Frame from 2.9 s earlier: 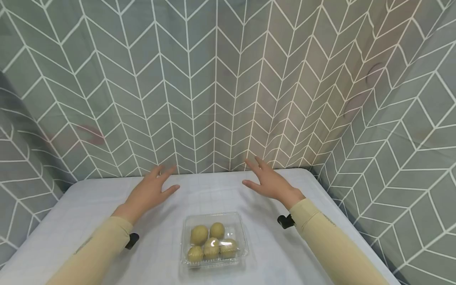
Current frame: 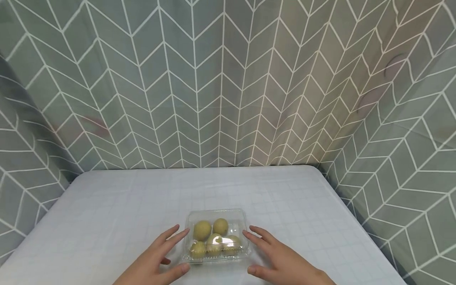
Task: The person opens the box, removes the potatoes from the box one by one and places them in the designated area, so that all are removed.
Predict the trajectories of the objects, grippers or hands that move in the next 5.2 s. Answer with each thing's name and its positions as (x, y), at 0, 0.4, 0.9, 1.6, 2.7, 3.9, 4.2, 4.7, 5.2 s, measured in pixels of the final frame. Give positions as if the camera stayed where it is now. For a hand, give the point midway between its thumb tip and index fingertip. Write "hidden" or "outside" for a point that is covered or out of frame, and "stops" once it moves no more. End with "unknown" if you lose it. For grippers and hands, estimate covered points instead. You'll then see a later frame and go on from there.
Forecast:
clear plastic clamshell box: (217, 235) (217, 235) (216, 234) (213, 234) (213, 234) (214, 232) (214, 231) (215, 228) (215, 219)
left hand: (186, 249) (193, 264) (192, 260) (188, 253) (187, 249) (186, 248) (187, 247) (188, 236) (185, 204)
right hand: (246, 253) (243, 256) (242, 254) (239, 250) (238, 250) (238, 249) (239, 246) (243, 229) (241, 201)

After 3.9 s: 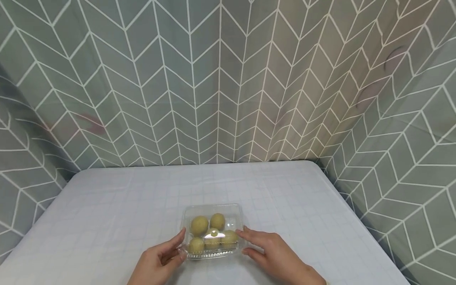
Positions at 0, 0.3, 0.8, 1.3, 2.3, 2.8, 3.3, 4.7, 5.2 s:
clear plastic clamshell box: (213, 230) (213, 229) (214, 225) (214, 217) (212, 210) stops
left hand: (185, 245) (186, 244) (187, 234) (183, 202) (180, 186) (184, 200) (184, 204) (183, 233) (183, 233)
right hand: (238, 246) (239, 243) (243, 226) (240, 199) (234, 184) (232, 198) (233, 198) (234, 204) (232, 210)

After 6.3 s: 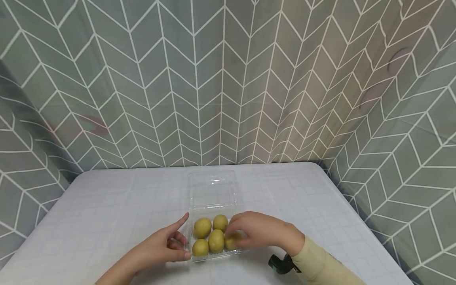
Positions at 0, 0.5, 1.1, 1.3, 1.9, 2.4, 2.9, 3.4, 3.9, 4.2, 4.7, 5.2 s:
small yellow potato: (232, 241) (232, 240) (233, 235) (232, 231) (233, 222) (238, 210) (248, 204) (257, 200) (265, 198) (269, 197) (273, 198) (275, 199)
right hand: (229, 246) (231, 247) (230, 242) (228, 239) (227, 228) (233, 214) (241, 206) (252, 201) (260, 198) (265, 197) (268, 198) (270, 198)

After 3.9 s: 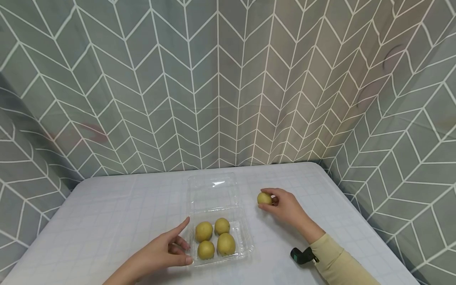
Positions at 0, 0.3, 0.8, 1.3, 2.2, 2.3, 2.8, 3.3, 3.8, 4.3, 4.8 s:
small yellow potato: (264, 199) (269, 199) (273, 199) stops
right hand: (260, 200) (264, 198) (268, 199) (270, 200) (271, 199) (271, 199) (268, 197) (258, 198) (246, 207) (234, 217) (228, 228)

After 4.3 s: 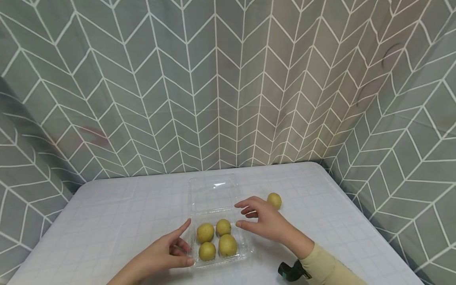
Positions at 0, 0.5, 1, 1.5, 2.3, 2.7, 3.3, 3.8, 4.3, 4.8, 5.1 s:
small yellow potato: (228, 245) (228, 245) (228, 245) (228, 245) (226, 247) (225, 247) (228, 241) (228, 236) (237, 222) (245, 217) (253, 212)
right hand: (235, 217) (228, 228) (223, 242) (221, 250) (223, 255) (222, 255) (224, 247) (225, 242) (234, 227) (243, 222) (251, 217)

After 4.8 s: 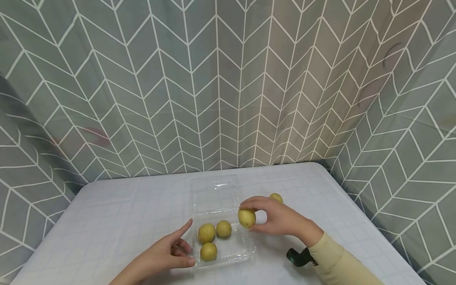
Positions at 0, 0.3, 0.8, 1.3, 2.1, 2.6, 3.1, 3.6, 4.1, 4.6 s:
small yellow potato: (247, 217) (255, 212) (264, 206) (273, 202) (290, 195) (298, 193) (303, 194) (302, 198) stops
right hand: (244, 222) (252, 217) (261, 210) (270, 206) (288, 198) (296, 196) (302, 197) stops

